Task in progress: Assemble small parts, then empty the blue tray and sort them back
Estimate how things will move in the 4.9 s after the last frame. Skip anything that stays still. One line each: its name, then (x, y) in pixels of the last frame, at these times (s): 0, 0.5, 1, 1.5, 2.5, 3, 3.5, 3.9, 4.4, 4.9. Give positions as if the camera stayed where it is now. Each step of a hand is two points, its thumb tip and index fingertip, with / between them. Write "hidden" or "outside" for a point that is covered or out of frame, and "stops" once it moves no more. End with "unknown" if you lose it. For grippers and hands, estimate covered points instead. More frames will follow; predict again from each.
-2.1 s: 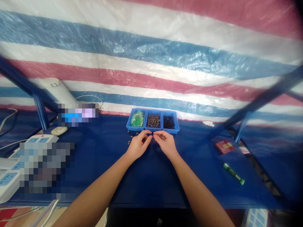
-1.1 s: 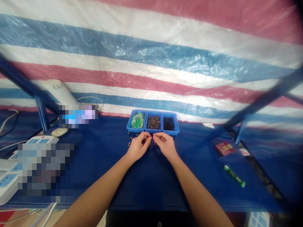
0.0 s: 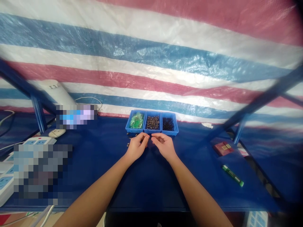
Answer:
bunch of small black and brass parts: (130, 140) (130, 140) (130, 140) (137, 137) (153, 140) (153, 138) (150, 146) stops
left hand: (148, 137)/(148, 140) (148, 137)/(148, 139) (136, 140)/(129, 137) (141, 143)/(129, 132) (152, 147)/(154, 138) (149, 140)/(150, 136) (140, 137)/(137, 138) (142, 139)/(141, 139) (151, 140)/(153, 138) (151, 137)/(152, 137)
right hand: (152, 138)/(151, 136) (165, 130)/(164, 127) (157, 135)/(154, 134) (153, 140)/(149, 138) (156, 140)/(152, 138) (159, 139)/(156, 134) (158, 140)/(155, 136) (157, 140)/(154, 138) (155, 139)/(152, 136) (155, 136)/(153, 135)

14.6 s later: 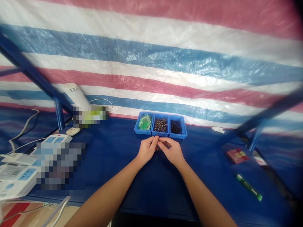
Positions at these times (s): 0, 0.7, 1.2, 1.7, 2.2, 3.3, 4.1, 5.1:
left hand: (158, 138)/(157, 147) (160, 140)/(158, 146) (159, 139)/(158, 145) (154, 136)/(154, 146) (156, 138)/(155, 148) (160, 140)/(160, 140) (158, 139)/(158, 144) (158, 138)/(158, 144)
right hand: (160, 143)/(158, 140) (161, 143)/(159, 139) (160, 144)/(158, 140) (165, 139)/(164, 129) (161, 146)/(158, 145) (163, 140)/(161, 140) stops

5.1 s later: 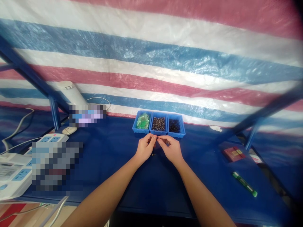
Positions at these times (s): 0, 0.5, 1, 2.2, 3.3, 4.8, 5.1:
right hand: (160, 140)/(157, 138) (160, 141)/(157, 139) (159, 141)/(157, 140) (159, 141)/(157, 138) (172, 132)/(171, 130) (159, 140)/(158, 138) (158, 141)/(156, 139)

